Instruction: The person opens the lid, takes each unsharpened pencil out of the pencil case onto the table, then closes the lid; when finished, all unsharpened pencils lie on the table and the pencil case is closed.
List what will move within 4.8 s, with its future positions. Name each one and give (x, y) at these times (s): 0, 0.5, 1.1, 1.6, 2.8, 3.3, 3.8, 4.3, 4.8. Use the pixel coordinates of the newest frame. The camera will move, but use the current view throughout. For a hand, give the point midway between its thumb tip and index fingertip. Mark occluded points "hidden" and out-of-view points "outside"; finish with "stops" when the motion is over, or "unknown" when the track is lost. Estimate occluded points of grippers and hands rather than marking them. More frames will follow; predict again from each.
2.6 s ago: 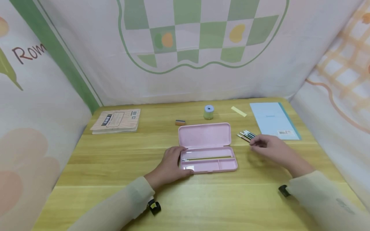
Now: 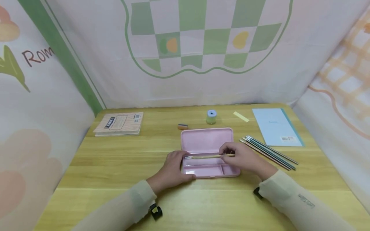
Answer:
yellow pencil: (212, 157) (227, 146) (252, 145) (266, 151) (263, 156) stops
yellow pencil: (208, 155) (208, 155) (208, 155) (208, 155) (208, 155) (208, 155) (207, 156) (209, 163) (210, 163)
right hand: (229, 157) (245, 147) (273, 149) (287, 153) (282, 154) (247, 158) (229, 158) (230, 162) (230, 163)

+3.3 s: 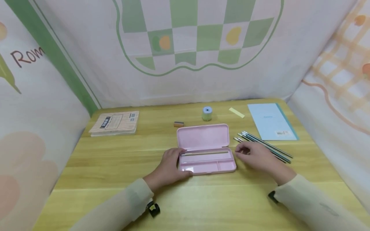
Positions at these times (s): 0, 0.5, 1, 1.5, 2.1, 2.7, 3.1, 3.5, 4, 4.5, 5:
yellow pencil: (205, 153) (203, 153) (205, 160) (206, 160) (209, 153) (234, 141) (254, 141) (264, 145) (265, 145) (263, 150) (263, 150)
right hand: (242, 153) (225, 154) (226, 158) (226, 159) (227, 152) (253, 143) (273, 145) (282, 148) (283, 147) (277, 149) (239, 153)

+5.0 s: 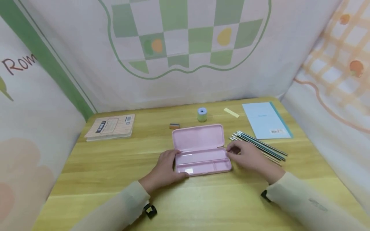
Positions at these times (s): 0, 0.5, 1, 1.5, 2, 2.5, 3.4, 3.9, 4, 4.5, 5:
red and pink striped pencil: (202, 162) (202, 162) (203, 163) (204, 163) (206, 158) (231, 149) (258, 147) (259, 144) (258, 144) (257, 147) (256, 148)
right hand: (234, 153) (220, 159) (220, 161) (220, 164) (223, 157) (247, 151) (278, 153) (276, 148) (275, 148) (273, 150) (260, 142)

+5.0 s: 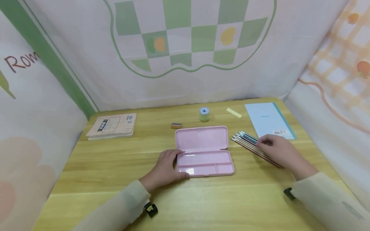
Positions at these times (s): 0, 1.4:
right hand: (263, 143) (227, 130)

